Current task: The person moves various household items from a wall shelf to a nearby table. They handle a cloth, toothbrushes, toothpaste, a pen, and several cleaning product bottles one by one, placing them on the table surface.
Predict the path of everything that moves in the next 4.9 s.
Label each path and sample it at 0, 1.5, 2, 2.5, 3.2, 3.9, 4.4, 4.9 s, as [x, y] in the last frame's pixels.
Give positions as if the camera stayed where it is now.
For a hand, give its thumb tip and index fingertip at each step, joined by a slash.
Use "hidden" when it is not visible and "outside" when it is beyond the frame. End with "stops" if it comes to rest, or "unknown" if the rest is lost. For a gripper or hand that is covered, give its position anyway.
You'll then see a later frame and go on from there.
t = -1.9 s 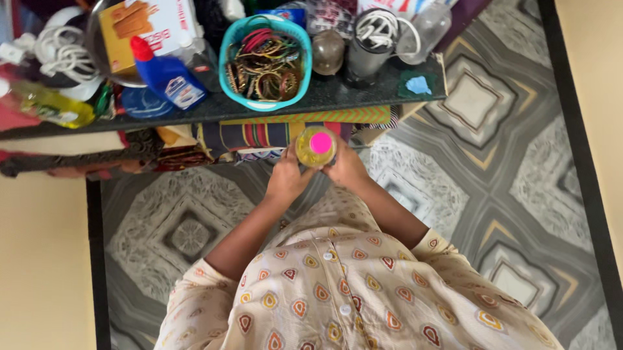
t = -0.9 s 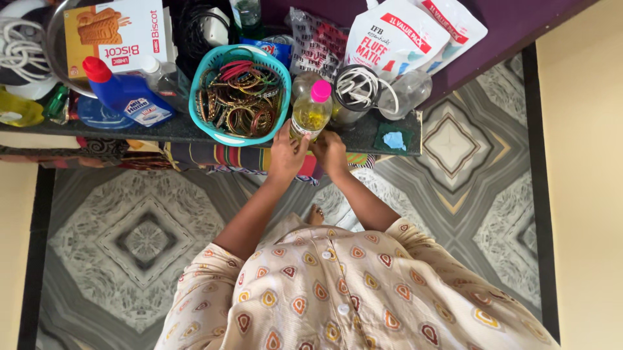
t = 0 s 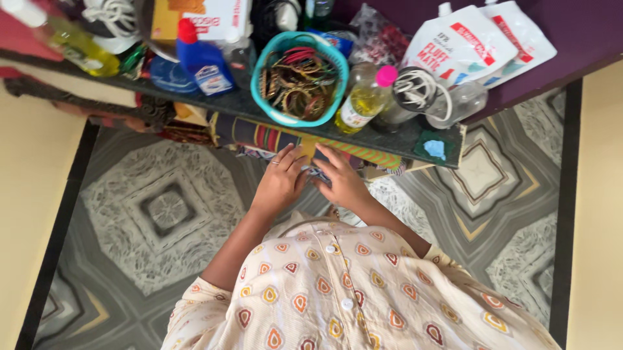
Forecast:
left hand: [306, 173]/[304, 156] outside outside outside outside outside outside outside
right hand: [316, 182]/[315, 161] [14, 110]/[0, 91] outside outside outside outside/[0, 39] [38, 57]/[48, 31] [51, 28]/[58, 4]

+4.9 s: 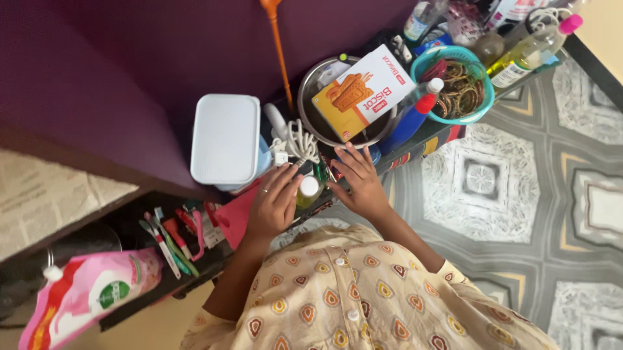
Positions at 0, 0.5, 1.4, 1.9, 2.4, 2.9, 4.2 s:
left hand: [293, 191]/[300, 176] [365, 163]/[379, 148] [518, 105]/[529, 90] [552, 37]/[564, 24] [557, 19]/[565, 3] [513, 50]/[485, 49] [455, 75]/[446, 75]
right hand: [330, 185]/[334, 162] [399, 157]/[408, 137] [513, 104]/[523, 84] [560, 51]/[566, 45] [585, 13]/[587, 6] outside [588, 28]/[575, 16]

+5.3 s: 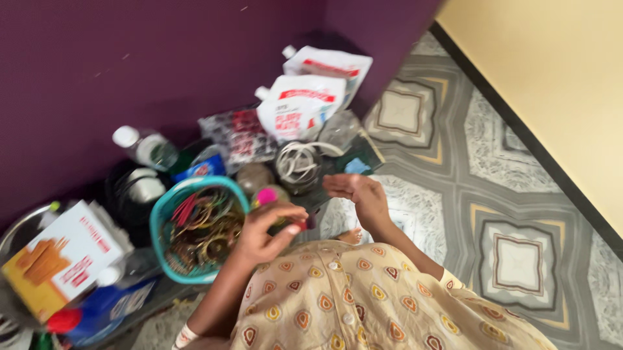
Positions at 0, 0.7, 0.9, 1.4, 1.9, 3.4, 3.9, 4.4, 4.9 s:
left hand: [294, 225]/[299, 209] [509, 177]/[513, 166] [549, 184]/[551, 175] outside outside outside outside outside outside
right hand: [356, 177]/[334, 179] [503, 188]/[507, 181] [549, 190]/[554, 183] outside outside outside outside outside outside

